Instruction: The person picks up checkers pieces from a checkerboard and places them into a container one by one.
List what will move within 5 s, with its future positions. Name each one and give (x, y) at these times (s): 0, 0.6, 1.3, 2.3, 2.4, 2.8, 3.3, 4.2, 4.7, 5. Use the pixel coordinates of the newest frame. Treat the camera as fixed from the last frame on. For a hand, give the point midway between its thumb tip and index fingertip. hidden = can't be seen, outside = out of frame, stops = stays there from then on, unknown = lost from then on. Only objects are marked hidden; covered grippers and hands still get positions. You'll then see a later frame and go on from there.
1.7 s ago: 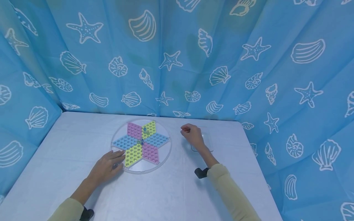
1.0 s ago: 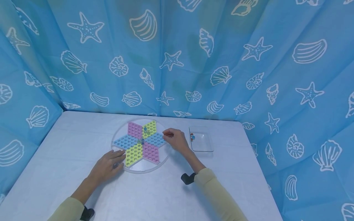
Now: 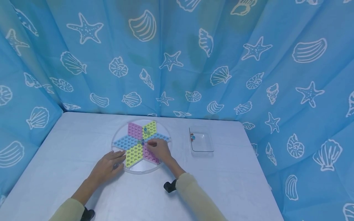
blue marble: (143, 143) (143, 143) (143, 143) (143, 143) (142, 143) (143, 143) (144, 143) (150, 143) (156, 141) (162, 139)
right hand: (151, 143) (149, 143) (148, 143) (147, 143) (147, 143) (148, 143) (148, 143) (154, 142) (161, 139) (166, 138)

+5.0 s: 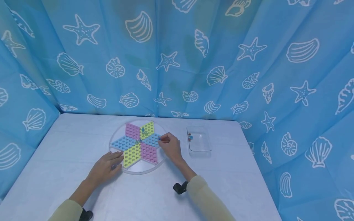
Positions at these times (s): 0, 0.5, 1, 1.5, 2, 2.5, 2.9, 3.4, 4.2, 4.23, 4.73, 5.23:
blue marble: (159, 139) (170, 139) (184, 136) (193, 134) (193, 135) (192, 136) (192, 137) (191, 138) (192, 138) (192, 138) (195, 144) (195, 144)
right hand: (163, 138) (173, 138) (186, 136) (194, 133) (195, 135) (195, 137) (195, 139) (195, 139) (195, 139) (195, 139) (196, 133) (187, 129)

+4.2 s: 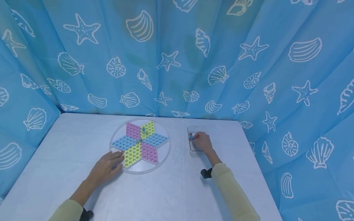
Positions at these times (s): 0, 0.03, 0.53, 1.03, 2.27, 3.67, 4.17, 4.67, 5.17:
blue marble: (193, 139) (193, 139) (196, 146) stops
right hand: (195, 139) (195, 139) (197, 133) (188, 129) (158, 137) (146, 141) (145, 140) (145, 140) (148, 138)

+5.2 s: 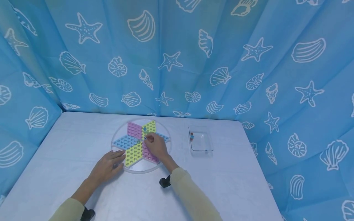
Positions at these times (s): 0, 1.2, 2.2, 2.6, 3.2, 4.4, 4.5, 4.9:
dark green marble: (145, 139) (169, 130) (189, 132) (194, 136) (193, 140) stops
right hand: (150, 137) (173, 130) (192, 132) (196, 135) (195, 140) stops

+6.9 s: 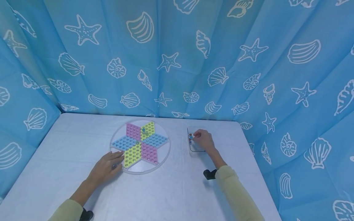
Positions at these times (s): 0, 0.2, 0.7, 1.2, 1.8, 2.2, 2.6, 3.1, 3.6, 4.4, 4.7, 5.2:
right hand: (196, 136) (195, 134) (188, 131) (180, 132) (169, 136) (162, 136) (155, 138) (150, 141) (148, 140) (143, 142) stops

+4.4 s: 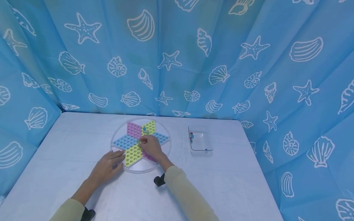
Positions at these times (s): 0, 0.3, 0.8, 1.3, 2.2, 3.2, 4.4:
yellow-green marble: (139, 142) (139, 141) (139, 141) (140, 141) (148, 139) (165, 136) (193, 135)
right hand: (144, 141) (144, 140) (143, 140) (144, 140) (152, 138) (168, 135) (195, 135)

